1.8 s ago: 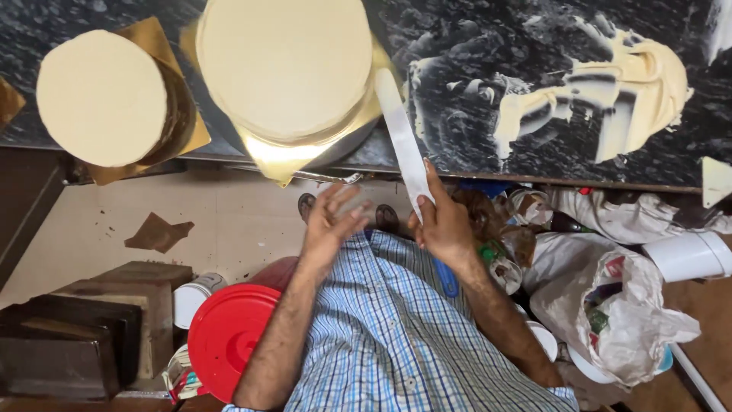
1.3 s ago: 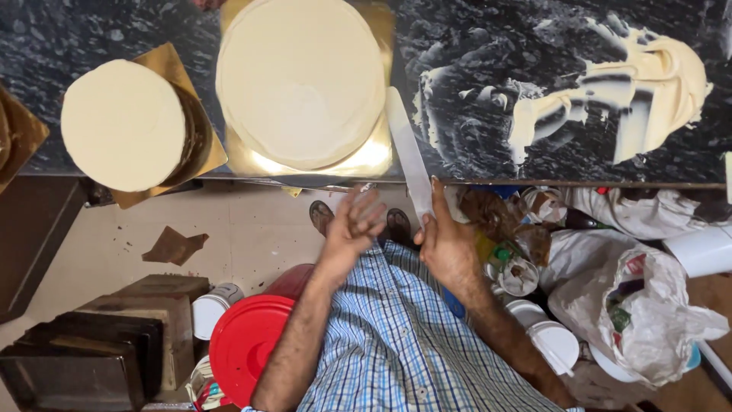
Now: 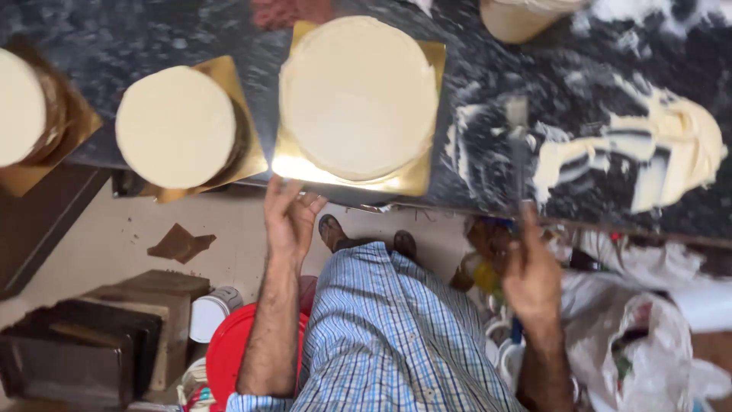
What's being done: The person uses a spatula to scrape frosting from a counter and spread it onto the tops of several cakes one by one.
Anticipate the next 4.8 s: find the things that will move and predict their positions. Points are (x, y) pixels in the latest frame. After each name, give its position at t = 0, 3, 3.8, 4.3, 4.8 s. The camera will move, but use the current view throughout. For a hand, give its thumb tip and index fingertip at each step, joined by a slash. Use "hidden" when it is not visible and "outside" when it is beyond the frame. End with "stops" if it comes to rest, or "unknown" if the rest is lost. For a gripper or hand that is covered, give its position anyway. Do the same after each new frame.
blue-handled icing spatula: (518, 212) (698, 200) (559, 192) (584, 197) (539, 183)
fully frosted round cake on gold board: (359, 100) hidden (276, 6) stops
round brown layer cake with cream frosting on gold board: (181, 128) (214, 147) (341, 98) (353, 113) (369, 97)
black cake turntable: hidden (362, 115) (362, 115) (362, 115) (378, 112)
left hand: (299, 189)/(290, 166) (239, 198)/(235, 187) (296, 177)/(301, 174) (274, 166)/(281, 181) (314, 183)/(337, 161)
right hand: (512, 245)/(526, 202) (665, 226)/(695, 209) (553, 223)/(557, 194) (578, 226)/(587, 197) (541, 211)/(556, 188)

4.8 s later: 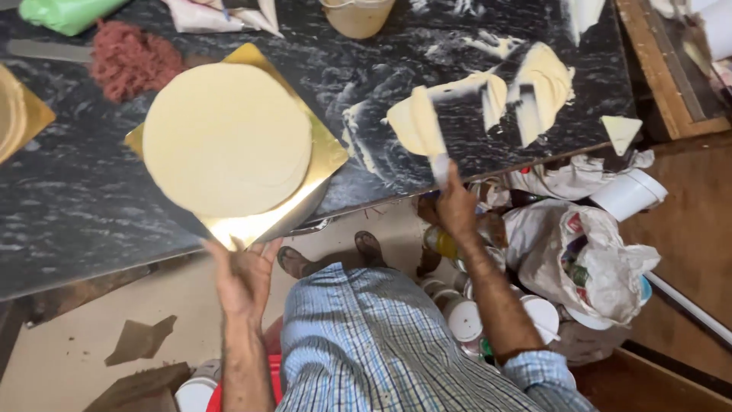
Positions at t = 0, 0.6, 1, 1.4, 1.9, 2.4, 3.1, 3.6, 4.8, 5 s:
blue-handled icing spatula: (438, 160) (450, 169) (444, 212) (500, 175) (500, 178) (213, 132) (185, 102) (429, 198) (500, 187) (503, 180)
round brown layer cake with cream frosting on gold board: (229, 142) (250, 138) (244, 137) (209, 123) (256, 124) (256, 130) (239, 131) (289, 133) (253, 137) (273, 115)
black cake turntable: (238, 154) (264, 150) (271, 128) (271, 128) (234, 137) (216, 141) (235, 120) (214, 179) (263, 148) (220, 152)
left hand: (206, 239)/(231, 207) (251, 233)/(242, 220) (243, 225)/(233, 214) (222, 217)/(213, 206) (240, 223)/(241, 213) (266, 193)/(259, 178) (245, 174)/(246, 161) (224, 161)/(232, 150) (177, 214)/(200, 190) (253, 227)/(263, 208)
right hand: (448, 184)/(453, 160) (437, 193)/(448, 183) (457, 226)/(449, 217) (512, 199)/(507, 181) (522, 206)/(504, 174) (220, 127)/(201, 131) (180, 108)/(199, 113) (468, 212)/(425, 197) (510, 193)/(502, 173) (513, 190)/(505, 167)

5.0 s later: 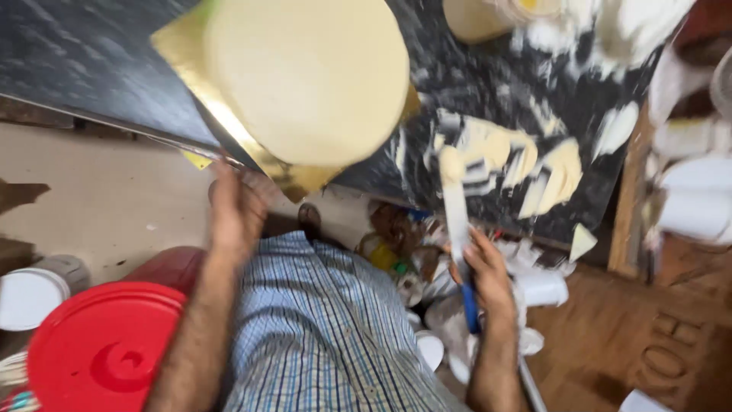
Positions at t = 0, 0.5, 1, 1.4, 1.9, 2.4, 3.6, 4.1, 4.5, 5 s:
blue-handled icing spatula: (461, 240) (397, 87) (281, 97) (306, 87) (498, 262) (474, 236) (531, 275) (345, 132) (309, 131) (386, 226)
round brown layer cake with cream frosting on gold board: (307, 66) (358, 90) (357, 88) (344, 89) (368, 114) (280, 97) (353, 132) (342, 137) (328, 131) (347, 132)
black cake turntable: (300, 92) (303, 101) (339, 103) (328, 99) (282, 127) (392, 156) (291, 162) (321, 132) (319, 124) (310, 133)
left hand: (222, 164)/(238, 148) (330, 196)/(317, 175) (332, 189)/(325, 172) (318, 180)/(316, 166) (292, 168)/(289, 153) (225, 187)/(219, 156) (267, 181)/(260, 173) (300, 162)/(305, 159) (297, 152)/(303, 157) (294, 116)/(305, 124)
right hand: (466, 253)/(467, 230) (437, 107)/(398, 78) (289, 83)/(272, 95) (315, 82)/(300, 88) (524, 306)/(509, 265) (477, 248)/(482, 236) (536, 287)/(531, 257) (365, 141)/(341, 126) (310, 127)/(307, 113) (404, 232)/(365, 208)

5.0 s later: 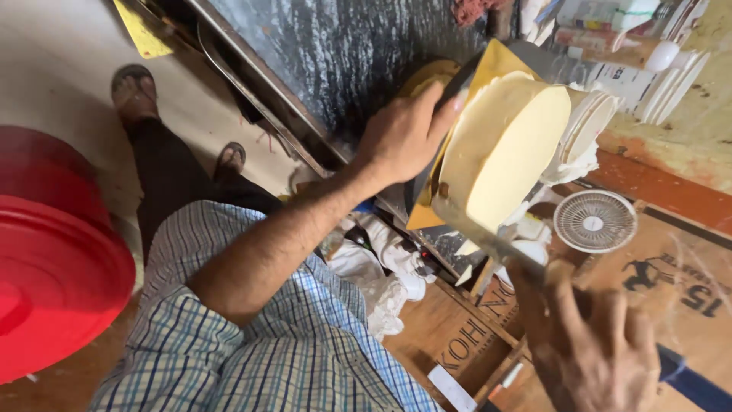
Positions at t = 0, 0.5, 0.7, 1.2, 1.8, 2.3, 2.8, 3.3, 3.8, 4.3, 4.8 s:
blue-handled icing spatula: (549, 286) (494, 285) (470, 260) (438, 252) (423, 272) (614, 307) (586, 222) (586, 210) (567, 366) (456, 289) (467, 262)
round brown layer cake with cream frosting on gold board: (503, 154) (482, 149) (446, 123) (436, 94) (454, 119) (518, 183) (518, 173) (518, 152) (533, 210) (468, 147) (456, 108)
black cake turntable: (455, 126) (447, 125) (444, 124) (435, 123) (434, 137) (457, 149) (488, 126) (491, 105) (479, 175) (461, 170) (453, 136)
left hand: (453, 100)/(442, 105) (382, 175)/(373, 146) (374, 176)/(368, 144) (373, 172)/(359, 130) (385, 165)/(380, 132) (429, 196)/(421, 181) (447, 188)/(440, 174) (451, 163)/(444, 157) (467, 165)/(459, 160) (414, 223)/(409, 174) (385, 212)/(363, 157)
right hand: (563, 298)/(529, 258) (489, 303)/(496, 289) (462, 266)/(471, 257) (437, 259)/(443, 252) (429, 275)/(426, 262) (617, 330)/(625, 296) (621, 247)/(586, 216) (631, 241)/(580, 209) (585, 394)/(586, 360) (447, 311)/(458, 298) (461, 267)/(477, 262)

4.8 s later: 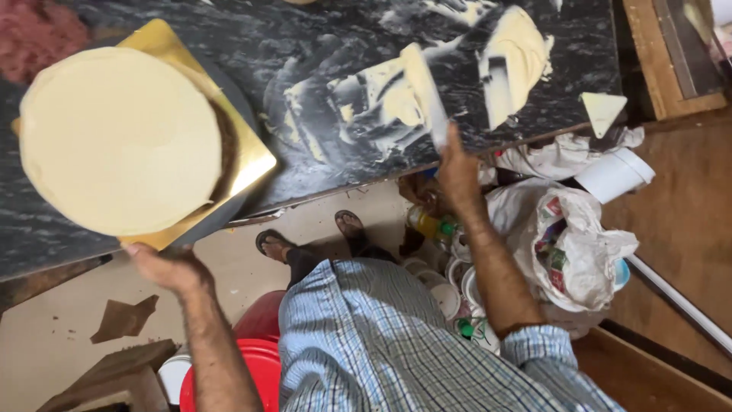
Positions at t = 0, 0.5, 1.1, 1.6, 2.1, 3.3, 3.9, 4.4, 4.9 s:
blue-handled icing spatula: (441, 137) (425, 171) (398, 171) (491, 136) (472, 177) (30, 81) (50, 58) (210, 170) (527, 115)
round brown layer cake with cream frosting on gold board: (124, 141) (174, 128) (157, 136) (126, 142) (167, 113) (200, 78) (194, 77) (170, 107) (237, 75)
black cake turntable: (151, 149) hidden hidden (160, 150) hidden (246, 86) (242, 77) (210, 96) hidden
left hand: (129, 252)/(129, 227) (151, 239)/(159, 219) (138, 247)/(150, 224) (109, 250)/(113, 216) (99, 214)/(116, 190) (268, 180)/(237, 152) (252, 168)/(241, 155) (195, 166)/(196, 154) (203, 197)/(194, 181)
right hand: (444, 148)/(452, 124) (434, 183)/(429, 178) (410, 193)/(404, 187) (503, 158)/(492, 135) (491, 202)/(475, 175) (22, 86)/(45, 92) (43, 64)/(59, 66) (229, 178)/(210, 169) (537, 163)/(531, 114)

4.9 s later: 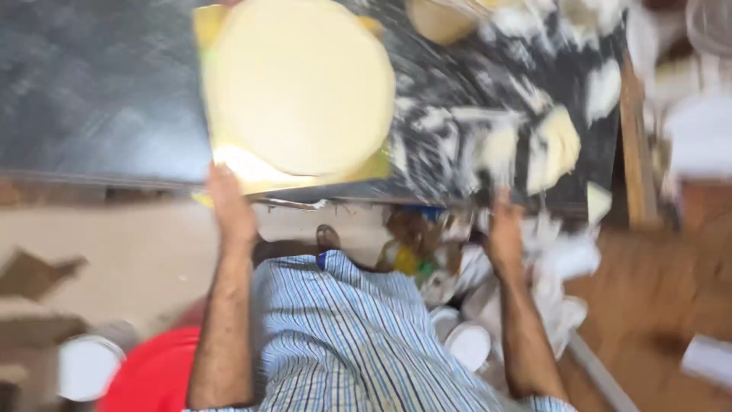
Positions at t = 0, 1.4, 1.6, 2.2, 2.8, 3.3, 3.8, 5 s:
blue-handled icing spatula: (501, 195) (448, 187) (420, 214) (490, 185) (458, 227) (508, 80) (250, 51) (577, 204)
round brown layer cake with cream frosting on gold board: (300, 86) (226, 76) (243, 70) (241, 82) (258, 73) (293, 77) (246, 93) (324, 122)
black cake turntable: hidden (251, 94) (264, 96) (264, 96) (269, 100) (286, 93) (291, 78) (315, 135)
left hand: (228, 174)/(220, 157) (196, 174)/(193, 157) (201, 166)/(198, 148) (202, 173)/(193, 151) (200, 162)/(188, 146) (241, 132)/(258, 140) (225, 115)/(233, 110) (207, 122)/(231, 123)
right hand: (499, 232)/(504, 195) (450, 200)/(462, 181) (431, 219)/(425, 202) (488, 204)/(493, 183) (468, 239)/(459, 223) (520, 101)/(497, 62) (263, 57)/(244, 57) (577, 232)/(556, 191)

